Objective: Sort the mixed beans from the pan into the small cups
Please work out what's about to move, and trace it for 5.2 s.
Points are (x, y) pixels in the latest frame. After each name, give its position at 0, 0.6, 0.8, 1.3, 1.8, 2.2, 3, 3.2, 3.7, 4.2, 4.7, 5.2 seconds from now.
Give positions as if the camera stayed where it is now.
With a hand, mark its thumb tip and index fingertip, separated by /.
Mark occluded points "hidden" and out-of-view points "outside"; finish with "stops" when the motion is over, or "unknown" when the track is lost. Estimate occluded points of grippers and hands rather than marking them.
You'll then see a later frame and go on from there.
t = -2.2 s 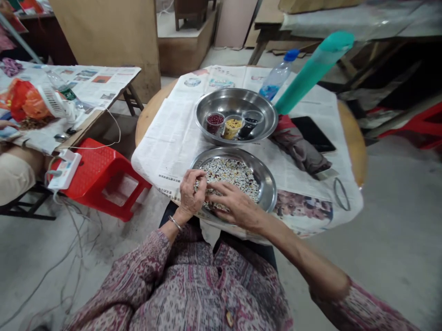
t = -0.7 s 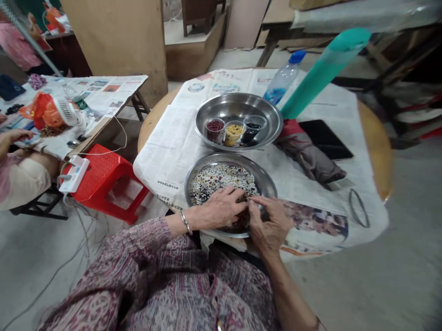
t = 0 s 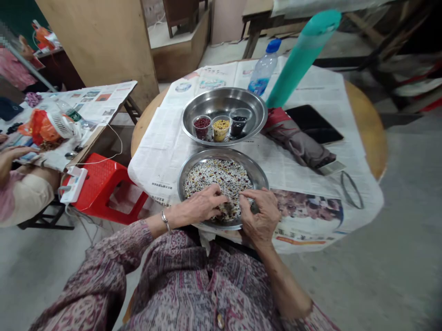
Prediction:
left hand: (221, 210)/(228, 204) (219, 196)/(219, 174) (224, 200)/(230, 198) (229, 179)/(234, 180) (226, 209)/(232, 203) (205, 171)/(210, 168) (238, 153)/(239, 155) (223, 114)/(225, 118) (200, 120)/(201, 124) (199, 117)/(200, 121) (218, 208)/(223, 214) (222, 182)/(225, 164)
right hand: (242, 196)/(239, 196) (250, 195)/(244, 200) (250, 196)/(244, 201) (251, 194)/(245, 197) (249, 194)/(243, 197) stops

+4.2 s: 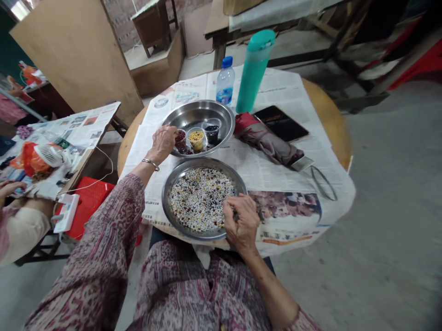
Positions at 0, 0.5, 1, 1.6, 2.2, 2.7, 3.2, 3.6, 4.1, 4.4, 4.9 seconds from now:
left hand: (175, 134)/(177, 137) (203, 221)/(209, 226) (206, 192)/(206, 175) (198, 213)/(205, 213) (205, 194)/(211, 191) (224, 202)/(232, 198) (207, 207)/(208, 194) (198, 185)/(207, 185) (201, 215)/(207, 206) (208, 186)/(210, 178) (197, 203)/(207, 208)

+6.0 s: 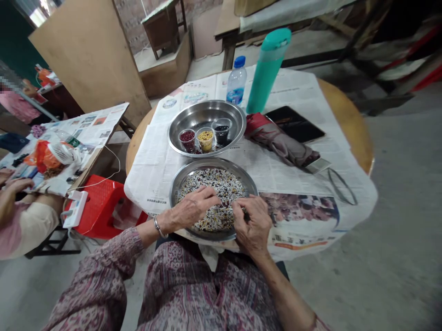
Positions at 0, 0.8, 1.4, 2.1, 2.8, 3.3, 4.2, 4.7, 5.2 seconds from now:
mixed beans and white grains: (213, 195) (212, 197) (212, 197) (212, 197) (212, 195) (213, 199) (213, 202) (207, 200) (206, 202)
right hand: (235, 204)/(233, 208) (236, 204)/(233, 207) (236, 205)/(233, 207) (235, 205)/(233, 208) (236, 204)/(233, 209) (235, 205)/(232, 210) (236, 205)/(233, 212) (220, 211)/(223, 203) (204, 197)/(199, 193)

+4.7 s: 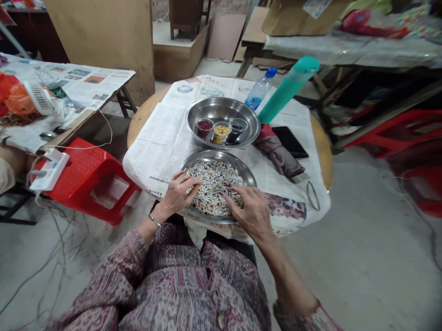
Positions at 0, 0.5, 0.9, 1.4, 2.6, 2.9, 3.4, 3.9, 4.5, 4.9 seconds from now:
right hand: (226, 197)/(228, 191) (209, 183)/(204, 179) (200, 189)/(195, 184) (205, 192)/(203, 187) (194, 184)/(188, 181) (200, 187)/(196, 187) (209, 186)/(202, 185) (206, 199)/(202, 193) (219, 175)/(211, 173) (211, 193)/(208, 196)

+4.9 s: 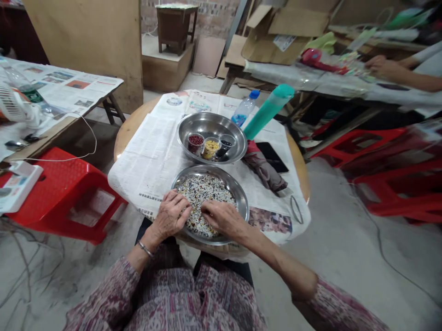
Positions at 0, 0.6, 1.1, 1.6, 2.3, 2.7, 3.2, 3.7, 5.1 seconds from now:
right hand: (205, 211)/(202, 214) (229, 142)/(228, 142) (228, 141)/(228, 142) (215, 208)/(215, 212) (191, 206)/(189, 195) (215, 193)/(209, 190) (206, 190)/(203, 186) (204, 209)/(196, 208) (206, 207)/(199, 206)

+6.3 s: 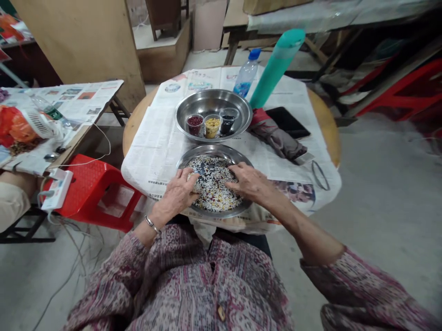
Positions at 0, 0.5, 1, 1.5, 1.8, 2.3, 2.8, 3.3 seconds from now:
left hand: (196, 191)/(199, 178) (209, 176)/(213, 171) (208, 196)/(218, 194) (219, 183)/(223, 177) (214, 178)/(218, 171) (231, 197)/(234, 199) (202, 173)/(207, 169) (227, 174)/(232, 178)
right hand: (227, 181)/(225, 173) (219, 176)/(214, 175) (235, 186)/(225, 183) (237, 182)/(230, 180) (236, 181)/(230, 181) (242, 182)/(237, 182) stops

